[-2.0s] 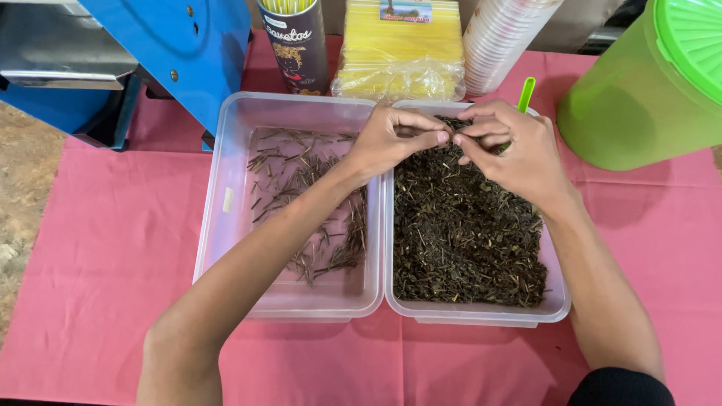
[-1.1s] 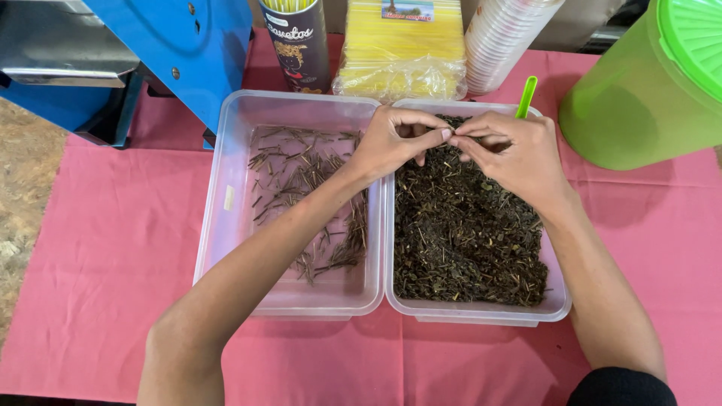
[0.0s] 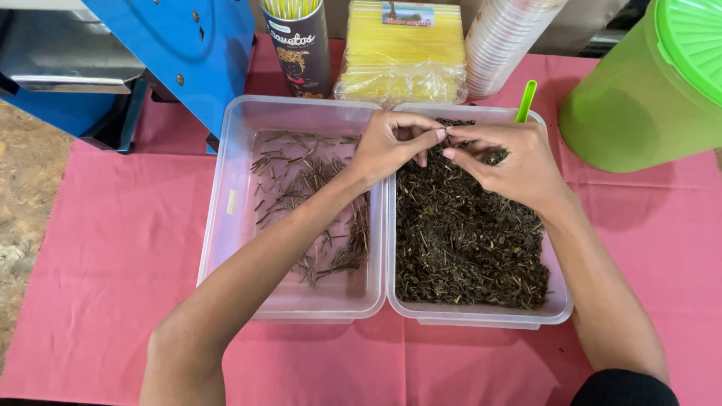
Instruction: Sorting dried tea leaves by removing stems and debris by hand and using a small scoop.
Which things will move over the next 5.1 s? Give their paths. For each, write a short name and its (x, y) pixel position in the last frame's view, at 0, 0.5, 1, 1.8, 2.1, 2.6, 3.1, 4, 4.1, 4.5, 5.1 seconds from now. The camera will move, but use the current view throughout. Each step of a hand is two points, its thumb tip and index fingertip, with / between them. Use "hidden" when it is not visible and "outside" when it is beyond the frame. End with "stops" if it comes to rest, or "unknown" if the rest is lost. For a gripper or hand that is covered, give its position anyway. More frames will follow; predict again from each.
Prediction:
left hand: (440, 138)/(449, 129) (441, 153)/(449, 148) (446, 158)/(453, 148) (445, 150)/(457, 150) (443, 149)/(457, 148) (441, 149)/(454, 137) (441, 139)/(450, 131) (440, 148)/(452, 137) (443, 146)/(456, 136) (440, 151)/(452, 145) (442, 158)/(452, 150)
right hand: (459, 151)/(447, 134) (453, 150)/(439, 143) (457, 156)/(447, 152) (459, 143)/(450, 140) (460, 140)/(453, 140) (462, 139)/(458, 137) (462, 146)/(458, 143) (463, 136)/(453, 134) (463, 137)/(452, 134) (460, 141)/(450, 133) (457, 149)/(447, 146)

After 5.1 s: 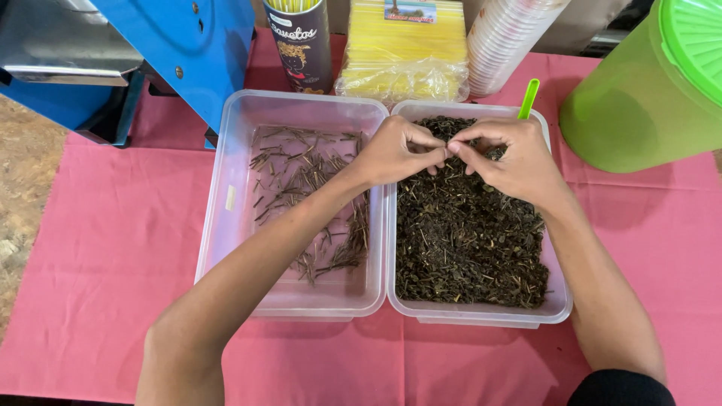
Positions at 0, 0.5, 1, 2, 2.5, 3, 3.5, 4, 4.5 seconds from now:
small green plastic scoop: (526, 109) (526, 109) (515, 127) (520, 125) (527, 132) (512, 146) (515, 150) (533, 153) (532, 145)
left hand: (444, 155)/(454, 147) (445, 149)/(457, 138) (449, 145)/(456, 136) (450, 149)/(454, 145) (450, 149)/(453, 143) (452, 148)/(455, 143) (452, 148)/(453, 144) (444, 139)/(446, 134) (443, 135)/(445, 131)
right hand: (460, 146)/(450, 143) (458, 140)/(453, 139) (510, 111)/(525, 111) (519, 123)/(517, 115) (530, 110)/(566, 141) (492, 138)/(504, 161) (510, 115)/(526, 147) (525, 123)/(530, 109) (496, 132)/(490, 106)

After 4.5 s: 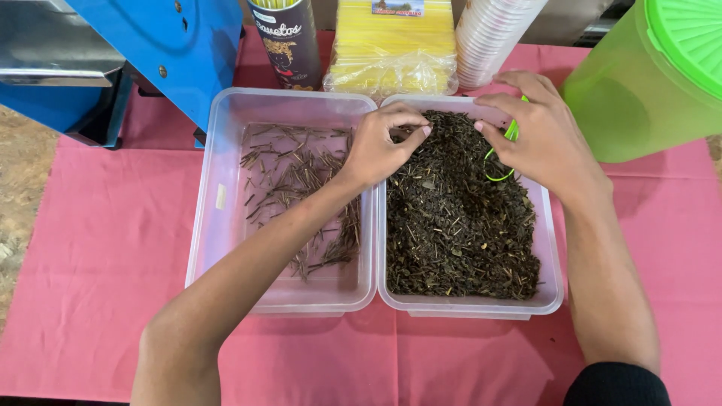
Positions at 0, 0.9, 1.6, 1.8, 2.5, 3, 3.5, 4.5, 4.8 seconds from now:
small green plastic scoop: (509, 138) (507, 120) stops
left hand: (430, 130)/(432, 126) (422, 120)/(422, 112) (421, 119)/(421, 112) (424, 123)/(422, 117) (424, 123)/(424, 119) (425, 124)/(424, 119) (425, 124)/(425, 119) (433, 147)/(439, 145) (432, 144)/(440, 141)
right hand: (482, 126)/(475, 101) (442, 163)/(438, 159) (435, 179)/(425, 175) (468, 159)/(457, 158) (437, 176)/(429, 158) (469, 140)/(471, 127) (475, 140)/(465, 137) (448, 151)/(450, 149) (448, 141)/(445, 136)

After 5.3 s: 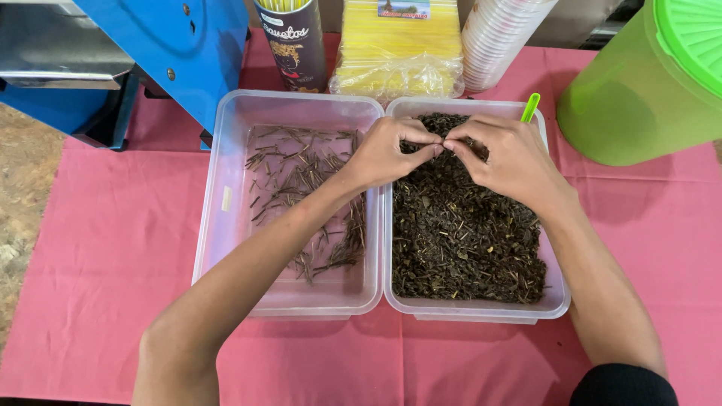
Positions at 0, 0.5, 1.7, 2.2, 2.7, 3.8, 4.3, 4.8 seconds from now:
left hand: (437, 149)/(450, 142) (442, 142)/(443, 137) (440, 142)/(447, 134) (441, 140)/(448, 131) (435, 155)/(443, 155) (362, 182)/(369, 183) (313, 224)/(318, 217) (332, 177)/(332, 152)
right hand: (452, 144)/(447, 141) (492, 139)/(482, 133) (458, 154)/(458, 150) (449, 148)/(448, 144) (445, 157)/(443, 142) (366, 185)/(364, 181) (340, 196)/(333, 190) (380, 166)/(375, 151)

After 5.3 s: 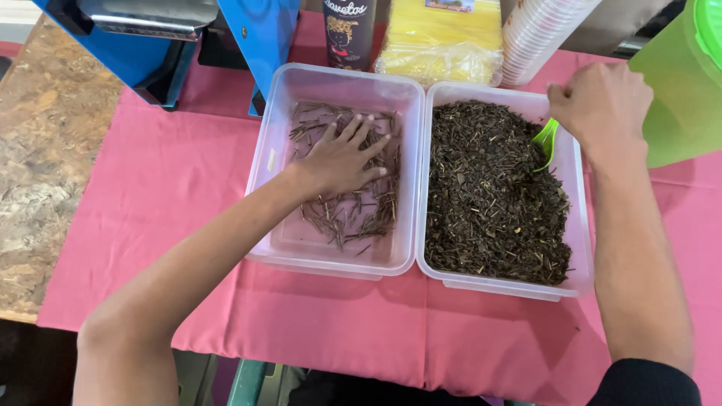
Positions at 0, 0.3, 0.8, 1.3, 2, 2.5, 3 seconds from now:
small green plastic scoop: (547, 135) (546, 130) (560, 115) (551, 119) (553, 123) (522, 133) (543, 112)
left hand: (388, 171)/(391, 135) (396, 132)/(401, 112) (437, 117)/(446, 120) (439, 126)/(451, 125) (478, 135)/(478, 133) (490, 106)/(496, 95) (491, 116)/(495, 112)
right hand: (554, 86)/(581, 106) (540, 117)/(575, 117) (569, 99)/(561, 73) (565, 81)/(572, 88) (576, 89)/(584, 109) (527, 120)/(521, 132) (563, 99)/(558, 100)

